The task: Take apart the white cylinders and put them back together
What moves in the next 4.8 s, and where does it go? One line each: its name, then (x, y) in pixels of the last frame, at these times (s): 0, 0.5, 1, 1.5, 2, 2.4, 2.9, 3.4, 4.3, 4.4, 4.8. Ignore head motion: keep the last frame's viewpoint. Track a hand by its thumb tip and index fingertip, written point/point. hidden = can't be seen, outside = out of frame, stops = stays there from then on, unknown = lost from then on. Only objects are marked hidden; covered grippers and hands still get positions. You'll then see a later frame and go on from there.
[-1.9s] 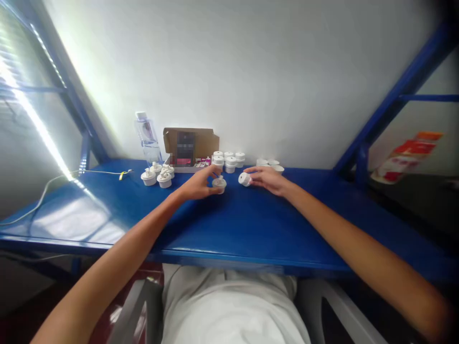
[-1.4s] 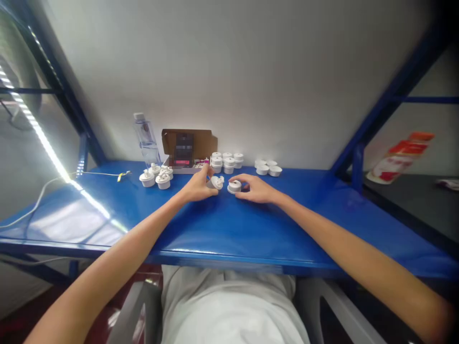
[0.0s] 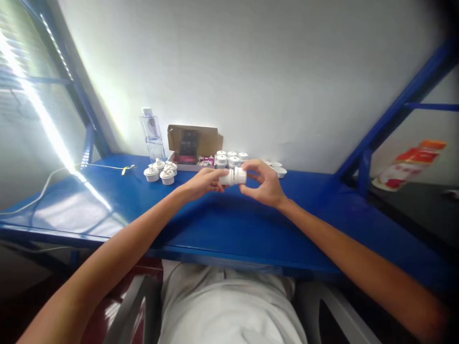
white cylinder base: (227, 177) (225, 178) (227, 174) (229, 176) (245, 176) (245, 169) stops
white cylinder cap: (240, 176) (238, 178) (238, 177) (238, 177) (247, 168) (245, 161) stops
white cylinder base: (168, 178) (168, 178) (168, 178) (168, 178) (168, 178) (168, 178) (174, 179) (215, 182) (224, 180) stops
white cylinder cap: (268, 169) (268, 169) (268, 169) (268, 169) (261, 175) (255, 179) (249, 184) (248, 185) (236, 181) stops
left hand: (230, 171)/(231, 180) (230, 172)/(231, 181) (230, 175)/(231, 168) (229, 177)/(224, 170) (223, 187)/(221, 184) (212, 178)/(210, 174) (187, 177)/(184, 169) (219, 191)/(220, 178) (229, 178)/(228, 185) (230, 184)/(230, 182) (230, 182)/(228, 182)
right hand: (240, 187)/(243, 172) (239, 189)/(241, 175) (239, 174)/(239, 176) (238, 174)/(238, 175) (246, 171)/(247, 167) (252, 170)/(253, 158) (251, 178)/(250, 173) (245, 187)/(241, 178) (234, 192)/(234, 176) (235, 186)/(235, 178) (233, 193)/(234, 179)

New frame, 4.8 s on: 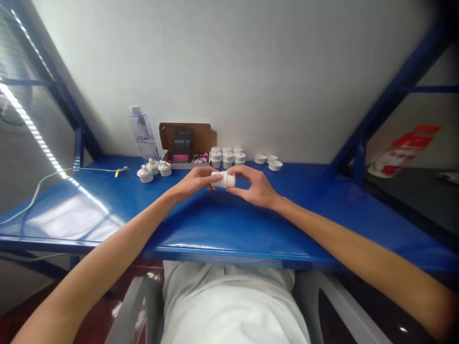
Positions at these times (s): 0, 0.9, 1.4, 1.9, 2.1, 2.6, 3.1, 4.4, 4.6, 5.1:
white cylinder base: (217, 179) (223, 177) (229, 177) (248, 162) stops
white cylinder cap: (229, 180) (233, 179) (239, 175) (249, 154) stops
white cylinder base: (165, 169) (165, 169) (165, 169) (165, 169) (165, 169) (171, 169) (203, 177) (219, 181) stops
white cylinder cap: (260, 159) (260, 159) (260, 159) (253, 169) (251, 173) (244, 182) (243, 180) (232, 179) stops
left hand: (224, 179)/(223, 180) (223, 175)/(221, 163) (224, 180)/(220, 176) (221, 187)/(218, 186) (205, 172)/(202, 169) (179, 170)/(177, 165) (211, 184)/(212, 169) (224, 180)/(221, 179) (224, 177)/(221, 184) (224, 190)/(224, 177)
right hand: (227, 191)/(228, 176) (232, 173)/(230, 177) (237, 174)/(242, 172) (250, 159)/(252, 157) (251, 158)/(251, 156) (245, 178)/(242, 174) (245, 184)/(239, 176) (236, 190)/(228, 176) (236, 191)/(228, 178) (231, 186)/(229, 181)

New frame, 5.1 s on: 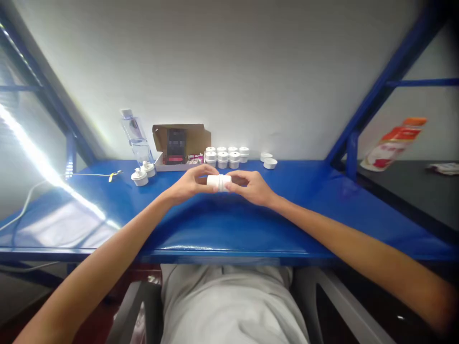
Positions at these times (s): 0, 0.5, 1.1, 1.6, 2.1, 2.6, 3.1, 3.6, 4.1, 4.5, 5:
white cylinder base: (213, 183) (216, 184) (219, 184) (246, 164) stops
white cylinder cap: (225, 183) (227, 185) (230, 183) (246, 156) stops
white cylinder base: (140, 178) (140, 178) (140, 178) (140, 178) (143, 178) (205, 185) (216, 186) (215, 180) stops
white cylinder cap: (270, 163) (270, 163) (270, 163) (270, 163) (269, 163) (250, 174) (221, 179) (227, 179) stops
left hand: (219, 190)/(218, 177) (222, 190)/(220, 178) (225, 194)/(221, 183) (203, 171)/(201, 172) (160, 171)/(151, 166) (208, 189)/(210, 174) (219, 197)/(220, 184) (219, 180)/(218, 186) (220, 183)/(220, 184) (222, 188)/(221, 179) (223, 186)/(219, 185)
right hand: (226, 186)/(224, 182) (227, 181)/(227, 177) (229, 174)/(227, 181) (247, 165)/(251, 155) (267, 168)/(266, 160) (254, 167)/(251, 169) (225, 187)/(220, 172) (226, 188)/(226, 176) (226, 191)/(225, 177) (226, 188)/(224, 176) (224, 189)/(225, 181)

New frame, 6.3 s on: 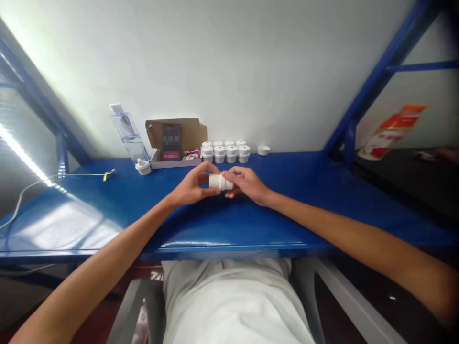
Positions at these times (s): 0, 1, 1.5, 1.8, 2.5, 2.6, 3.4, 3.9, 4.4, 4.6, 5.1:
white cylinder base: (215, 182) (257, 163) (253, 152) stops
white cylinder cap: (227, 183) (259, 154) (252, 143) stops
white cylinder base: (143, 167) (143, 167) (148, 169) (150, 169) (155, 171) (157, 168) (214, 183) (210, 180) (211, 177) (213, 175) (215, 174)
white cylinder cap: (263, 150) (263, 150) (263, 150) (264, 150) (247, 162) (243, 169) (226, 179) (223, 179) (223, 178) (225, 177) (226, 172)
left hand: (224, 194)/(219, 176) (196, 154)/(193, 162) (168, 153)/(165, 155) (153, 156)/(143, 154) (161, 165)/(150, 160) (166, 170)/(157, 163) (219, 184)/(214, 171) (215, 174)/(214, 176) (216, 174)/(214, 171) (220, 180)/(217, 174) (220, 182)/(217, 170)
right hand: (223, 174)/(225, 180) (256, 158)/(264, 153) (255, 166)/(252, 154) (258, 163)/(258, 148) (243, 166)/(247, 163) (240, 173)/(241, 167) (224, 189)/(221, 171) (221, 190)/(219, 176) (221, 177)/(221, 175) (223, 175)/(222, 173) (225, 169)/(225, 170)

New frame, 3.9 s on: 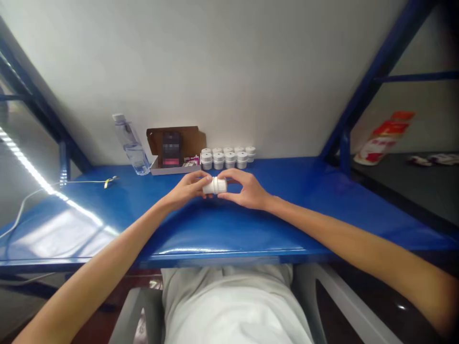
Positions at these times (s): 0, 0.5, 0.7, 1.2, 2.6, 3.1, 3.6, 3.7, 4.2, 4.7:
white cylinder base: (209, 186) (211, 183) (212, 181) (214, 180) (253, 164) stops
white cylinder cap: (221, 185) (221, 185) (223, 183) (225, 178) (253, 155) stops
left hand: (214, 181)/(214, 182) (215, 180)/(213, 178) (219, 186)/(216, 180) (219, 188)/(216, 176) (205, 187)/(202, 176) (207, 190)/(205, 177) stops
right hand: (220, 196)/(218, 182) (220, 183)/(220, 181) (221, 182)/(221, 179) (224, 175)/(224, 176) (230, 189)/(225, 175) stops

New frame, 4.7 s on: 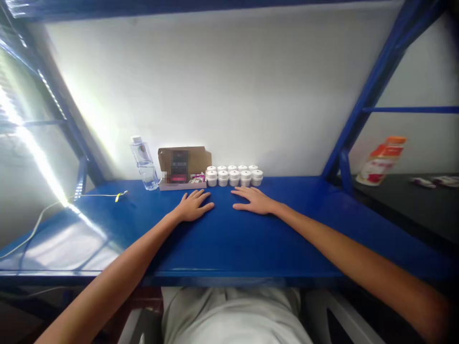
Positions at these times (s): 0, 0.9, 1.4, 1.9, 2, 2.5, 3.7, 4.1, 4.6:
white cylinder base: (257, 182) (257, 182) (257, 182) (256, 182) (255, 182) (249, 199) (231, 214) (222, 204) (189, 191)
white cylinder cap: (257, 174) (257, 174) (257, 174) (257, 174) (256, 174) (250, 190) (239, 209) (231, 199) (244, 184)

